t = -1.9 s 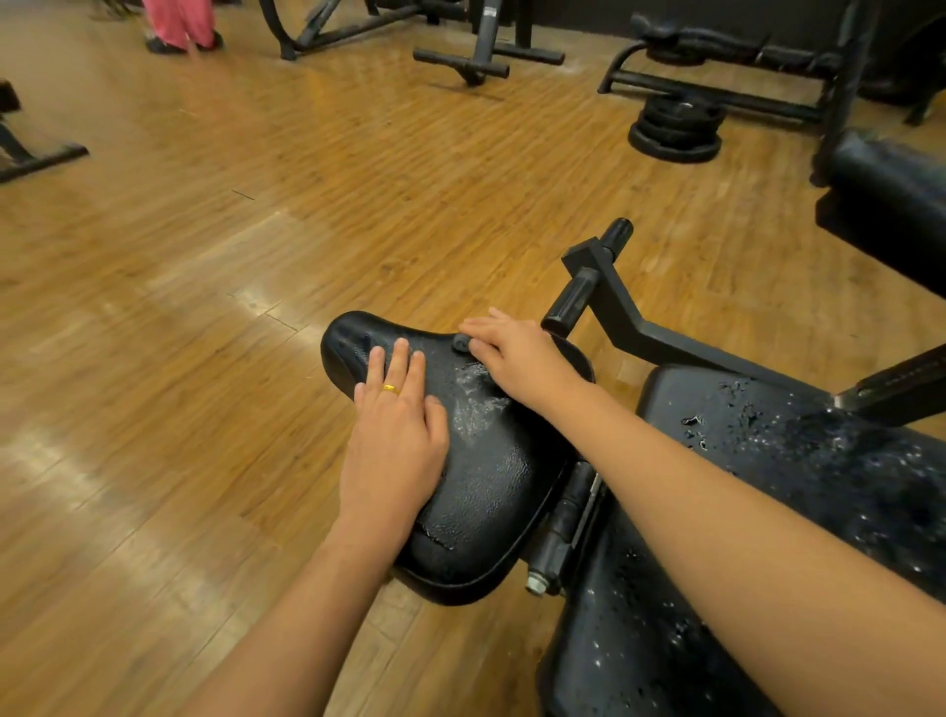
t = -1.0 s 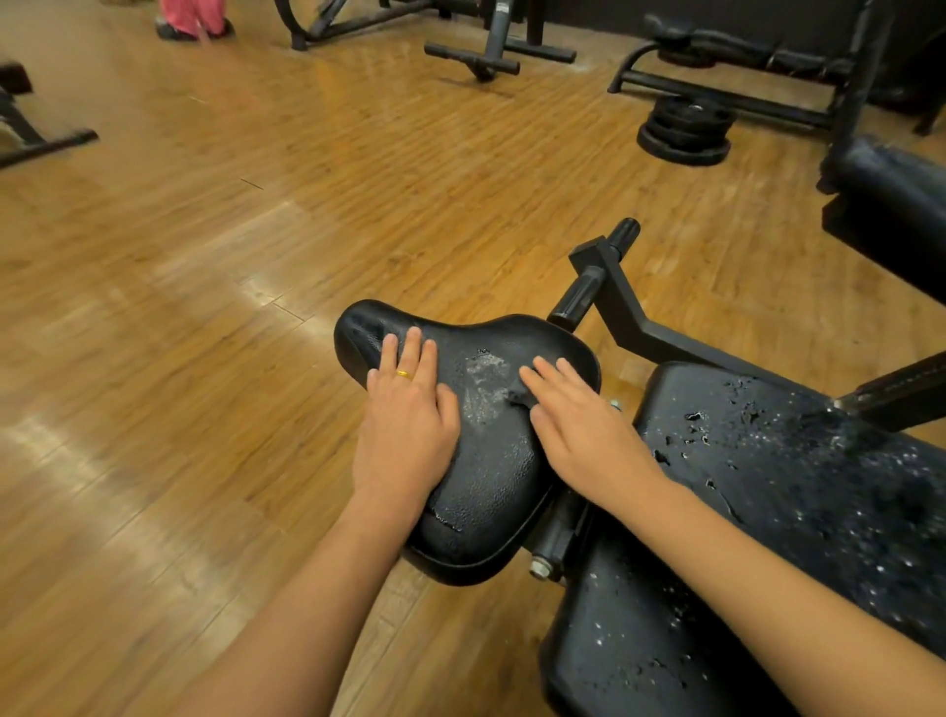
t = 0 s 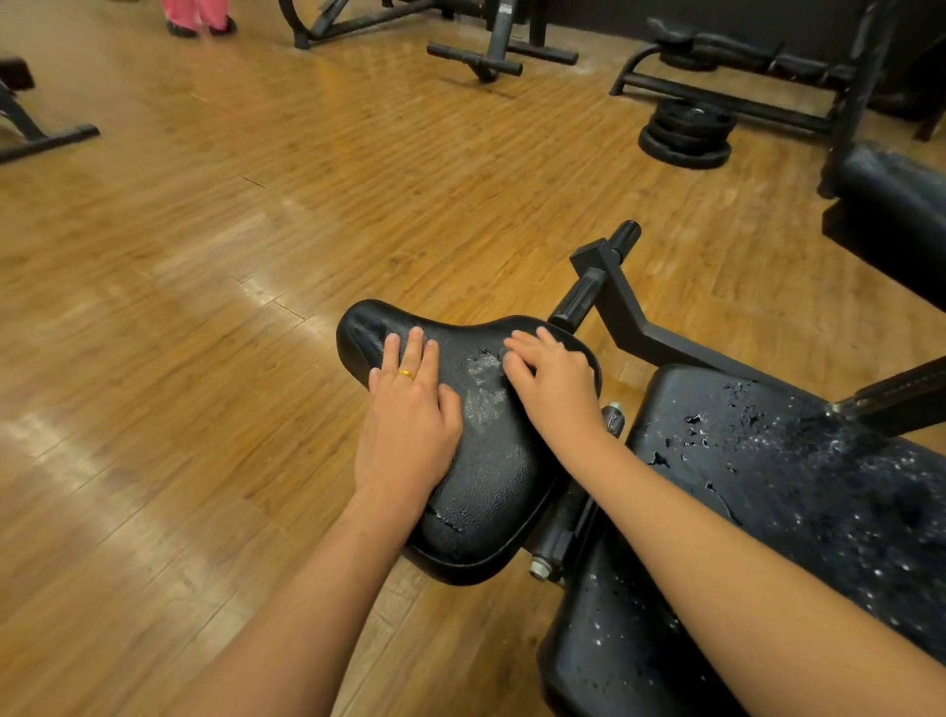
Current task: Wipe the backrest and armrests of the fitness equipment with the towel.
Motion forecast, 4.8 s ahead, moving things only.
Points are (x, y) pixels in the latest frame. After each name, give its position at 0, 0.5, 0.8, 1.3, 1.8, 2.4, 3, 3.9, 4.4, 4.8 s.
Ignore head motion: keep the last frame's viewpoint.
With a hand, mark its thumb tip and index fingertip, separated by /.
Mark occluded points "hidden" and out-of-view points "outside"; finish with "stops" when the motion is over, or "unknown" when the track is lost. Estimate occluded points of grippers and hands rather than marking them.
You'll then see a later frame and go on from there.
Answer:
small dark gray towel with purple trim: hidden hidden hidden (507, 414) (510, 428) (508, 377) (511, 349) (477, 350) (484, 386) (481, 435)
right hand: (512, 353)/(502, 340) (505, 357)/(495, 341) (506, 415)/(498, 391) (509, 411)/(500, 388) (516, 436)/(505, 408) (514, 383)/(505, 363) (516, 353)/(502, 338) (485, 355)/(468, 337) (490, 393)/(478, 373) (487, 442)/(476, 418)

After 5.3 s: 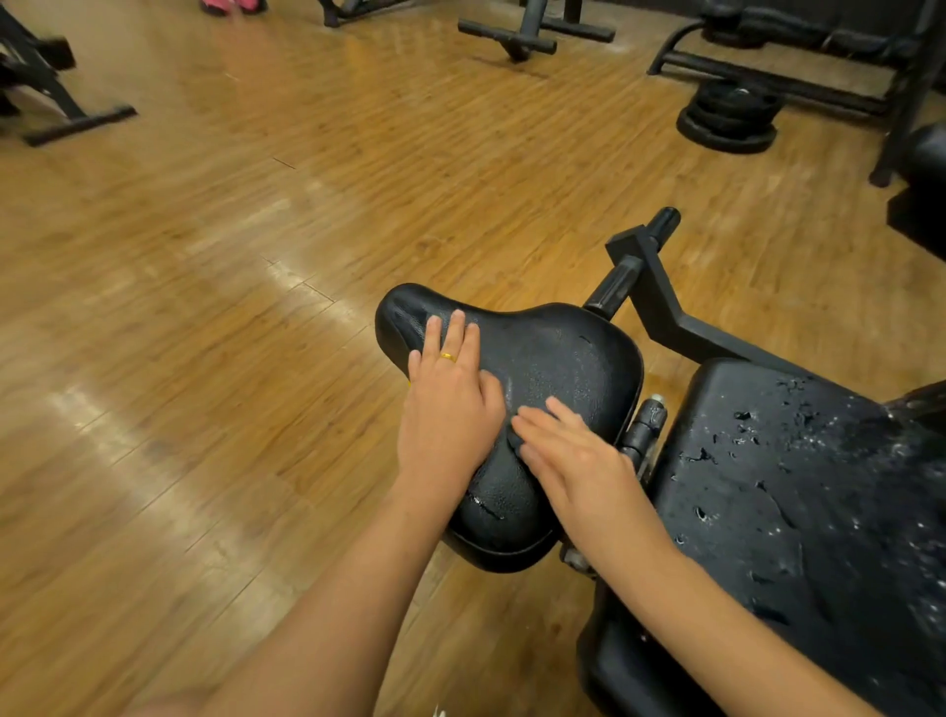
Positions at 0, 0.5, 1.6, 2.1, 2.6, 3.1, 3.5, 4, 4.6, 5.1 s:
small dark gray towel with purple trim: (517, 438) (512, 429) (511, 429) (549, 343) (441, 307) (479, 394) (498, 355) (537, 398) (523, 418) (338, 314)
left hand: (476, 369)/(469, 324) (475, 370)/(469, 321) (471, 364)/(466, 320) (474, 390)/(454, 341) (490, 447)/(455, 397) (491, 447)/(455, 394) (485, 447)/(454, 395) (481, 430)/(455, 383) (513, 399)/(527, 381) (338, 305)/(337, 270)
right hand: (525, 451)/(511, 424) (522, 435)/(504, 408) (519, 439)/(504, 412) (555, 348)/(547, 325) (448, 311)/(433, 292) (495, 399)/(469, 370) (507, 361)/(492, 333) (603, 378)/(583, 347) (584, 368)/(573, 334) (464, 365)/(511, 312)

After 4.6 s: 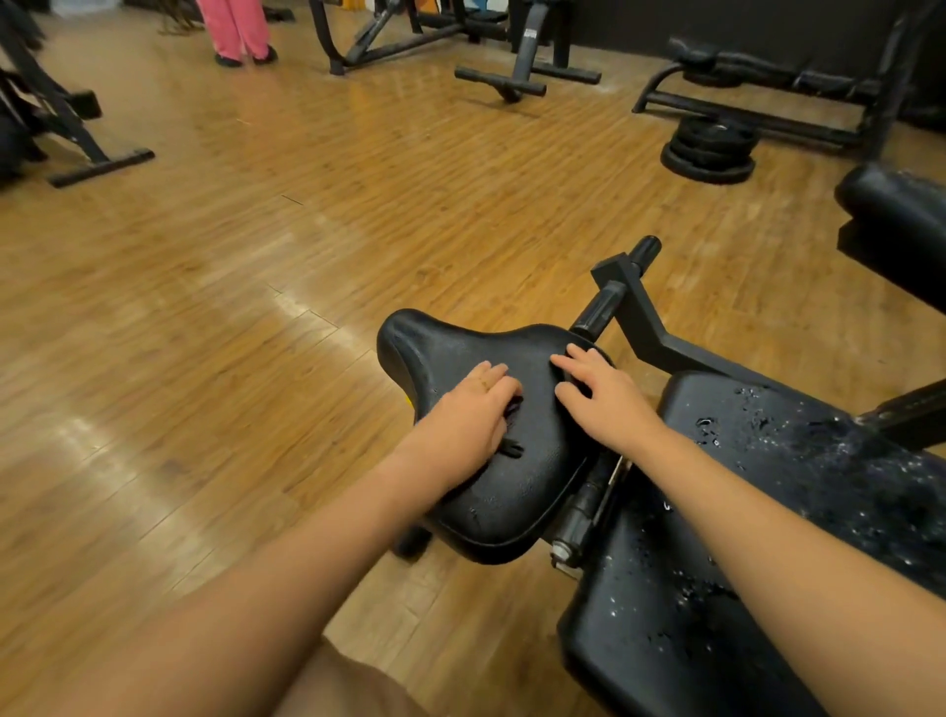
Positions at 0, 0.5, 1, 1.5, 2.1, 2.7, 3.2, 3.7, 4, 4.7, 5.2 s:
small dark gray towel with purple trim: (507, 424) (343, 336) (400, 305) (402, 302) (392, 305) (383, 322) (374, 330) (378, 339) (398, 366) (403, 378) (393, 368)
left hand: (498, 407)/(510, 391) (344, 328)/(343, 297) (407, 307)/(415, 307) (402, 302)/(416, 302) (383, 299)/(400, 293) (383, 311)/(402, 316) (375, 329)/(371, 316) (383, 340)/(361, 323) (415, 365)/(394, 346) (410, 384)/(426, 372) (400, 370)/(409, 359)
right hand: (561, 380)/(552, 350) (454, 378)/(496, 331) stops

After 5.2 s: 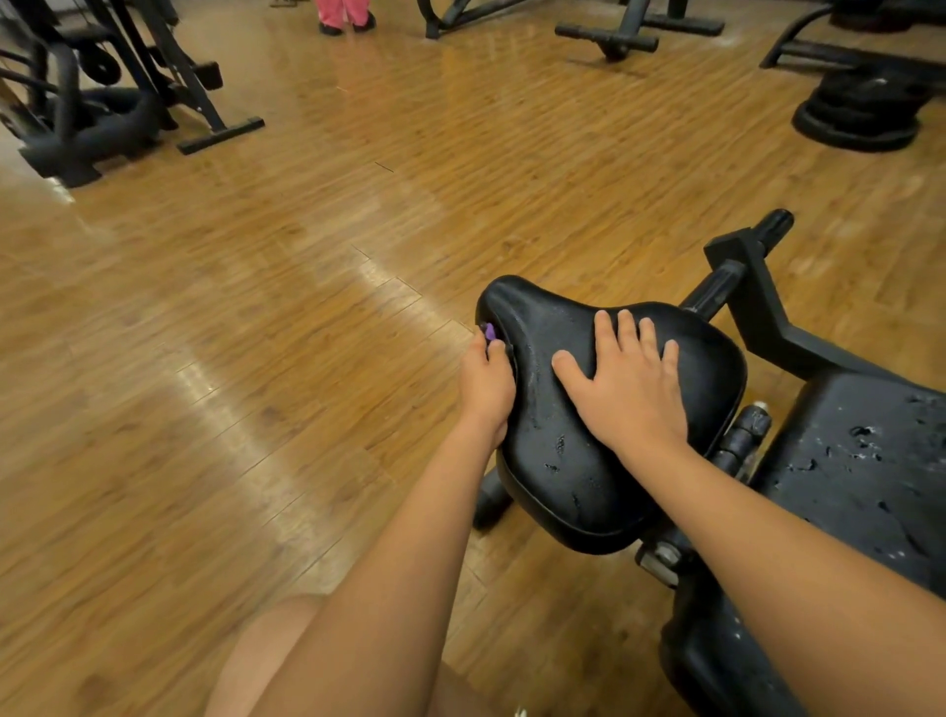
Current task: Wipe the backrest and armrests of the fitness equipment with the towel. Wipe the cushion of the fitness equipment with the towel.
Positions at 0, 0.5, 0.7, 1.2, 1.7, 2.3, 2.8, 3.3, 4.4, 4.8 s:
small dark gray towel with purple trim: (491, 339) (508, 380) (505, 356) (499, 439) (498, 458) (531, 509) (554, 528) (599, 561) (852, 391) (865, 376)
left hand: (499, 341)/(506, 331) (512, 385)/(525, 360) (508, 361)/(497, 334) (498, 443)/(520, 429) (496, 468)/(483, 441) (539, 509)/(497, 487) (565, 534)/(515, 511) (610, 578)/(567, 533) (853, 403)/(860, 389) (875, 377)/(871, 364)
right hand: (565, 350)/(608, 308) (565, 353)/(608, 312) (564, 349)/(607, 308) (567, 353)/(610, 313) (567, 354)/(610, 315) (570, 353)/(609, 315) (571, 355)/(608, 317) (594, 389)/(607, 345) outside outside

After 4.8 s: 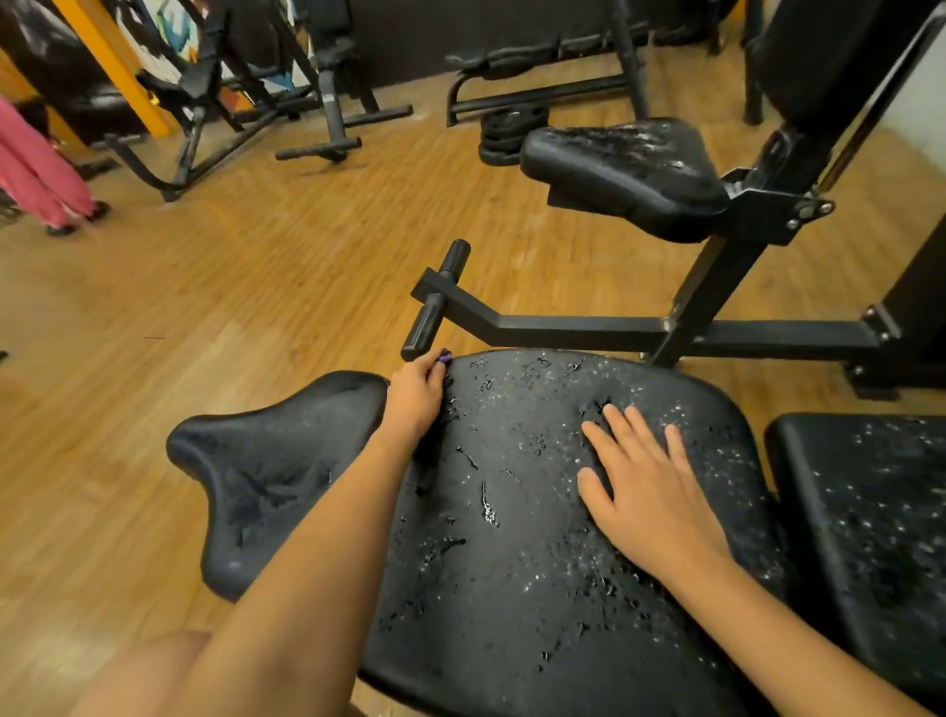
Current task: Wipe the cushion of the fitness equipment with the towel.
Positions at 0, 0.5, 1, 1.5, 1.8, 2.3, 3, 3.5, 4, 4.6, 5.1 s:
small dark gray towel with purple trim: (442, 364) (439, 402) (444, 376) (436, 423) (444, 375) (411, 490) (399, 546) (412, 510) (410, 535) (453, 387) (441, 446)
left hand: (440, 363)/(446, 352) (431, 406)/(434, 395) (441, 375)/(444, 370) (430, 425)/(435, 403) (440, 375)/(441, 357) (406, 492)/(414, 458) (394, 547)/(407, 513) (409, 509)/(414, 488) (402, 532)/(407, 529) (445, 382)/(449, 387) (434, 448)/(437, 449)

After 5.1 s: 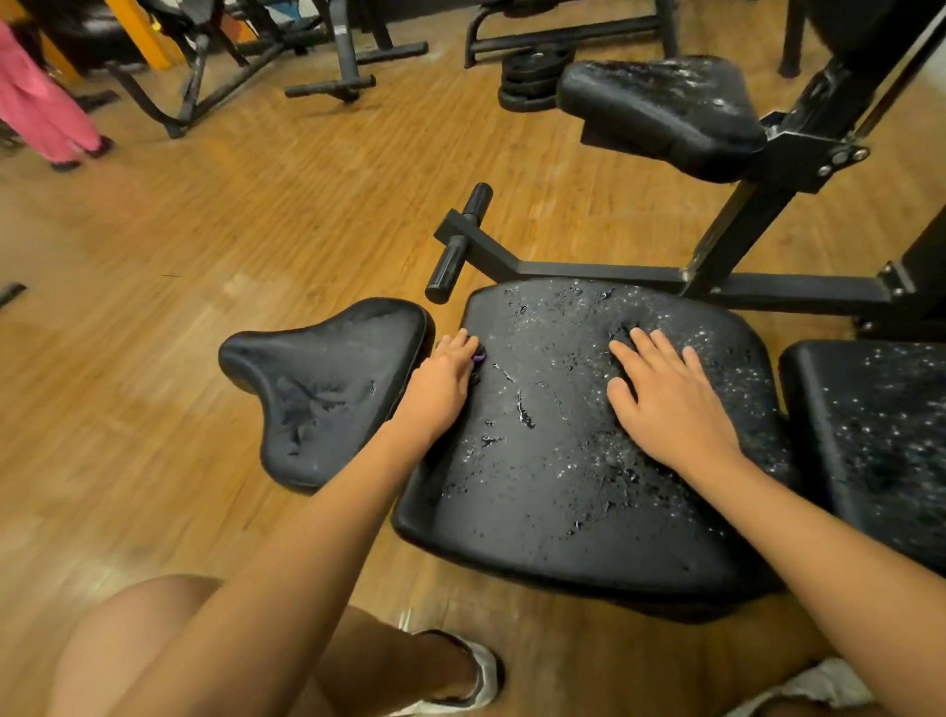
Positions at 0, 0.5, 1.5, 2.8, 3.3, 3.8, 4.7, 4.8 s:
small dark gray towel with purple trim: (477, 361) (450, 463) (456, 488) hidden (468, 557) (506, 565) (503, 562) (568, 573)
left hand: (470, 363)/(473, 365) (445, 460)/(455, 432) (364, 414)/(354, 384) (340, 403)/(326, 382) (343, 402)/(325, 385) (345, 398)/(325, 381) stops
right hand: (617, 375)/(619, 337) (621, 380)/(621, 344) (506, 452)/(497, 415) (442, 552)/(427, 515) (480, 579)/(477, 537) (525, 585)/(516, 538) (515, 579)/(504, 531) (579, 600)/(564, 547)

